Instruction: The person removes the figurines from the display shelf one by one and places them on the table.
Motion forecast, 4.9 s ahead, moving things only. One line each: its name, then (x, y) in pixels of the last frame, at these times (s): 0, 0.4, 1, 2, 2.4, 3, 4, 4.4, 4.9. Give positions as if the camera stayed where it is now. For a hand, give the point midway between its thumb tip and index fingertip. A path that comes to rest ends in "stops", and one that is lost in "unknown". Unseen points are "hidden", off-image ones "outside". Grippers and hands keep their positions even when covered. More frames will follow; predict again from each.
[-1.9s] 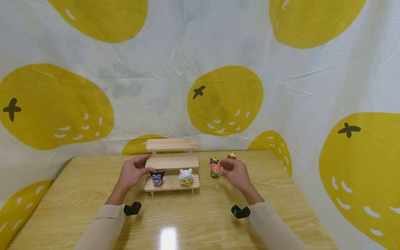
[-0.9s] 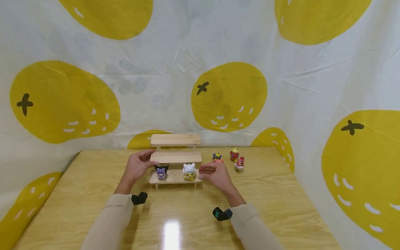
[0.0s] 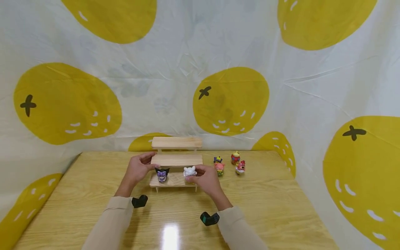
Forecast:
white and yellow cat figurine: (190, 174) (189, 174) (193, 175) (203, 175) (206, 175) (213, 174) (223, 173) (225, 173) (228, 174)
right hand: (190, 175) (190, 176) (193, 178) (204, 177) (208, 177) (216, 174) (225, 175) (228, 174) (230, 175)

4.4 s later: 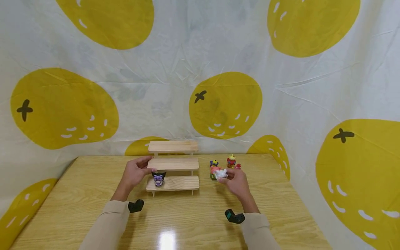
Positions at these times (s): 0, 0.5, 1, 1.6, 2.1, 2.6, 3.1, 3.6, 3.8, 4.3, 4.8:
white and yellow cat figurine: (221, 176) (224, 177) (227, 178) (229, 179) (231, 180) (233, 180) (234, 181) (235, 181) stops
right hand: (224, 177) (226, 178) (231, 178) (233, 180) (235, 180) (237, 181) (238, 181) (239, 181) stops

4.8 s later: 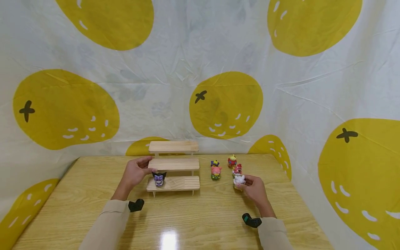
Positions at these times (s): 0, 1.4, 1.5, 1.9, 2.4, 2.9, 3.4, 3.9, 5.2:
right hand: (243, 182) (245, 182) (245, 182) (244, 182) (245, 182) (252, 178) (245, 177) (229, 179) (186, 184)

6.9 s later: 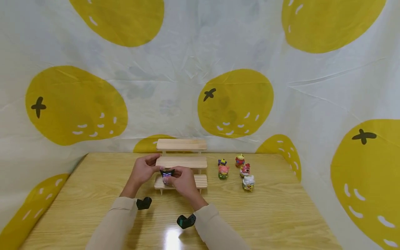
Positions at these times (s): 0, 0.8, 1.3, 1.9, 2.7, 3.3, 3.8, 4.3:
black and purple figurine: (167, 176) (171, 178) (175, 178) (181, 178) (189, 179) (193, 179) (197, 180) (200, 179)
right hand: (168, 176) (172, 177) (176, 177) (182, 177) (191, 178) (195, 179) (201, 179) (203, 179)

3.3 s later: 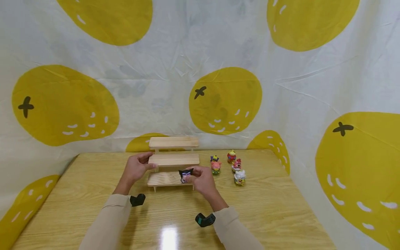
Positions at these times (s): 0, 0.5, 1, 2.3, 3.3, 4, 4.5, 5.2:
black and purple figurine: (186, 176) (190, 176) (193, 176) (210, 177) (216, 175) stops
right hand: (188, 175) (193, 175) (196, 175) (214, 175) (219, 173) stops

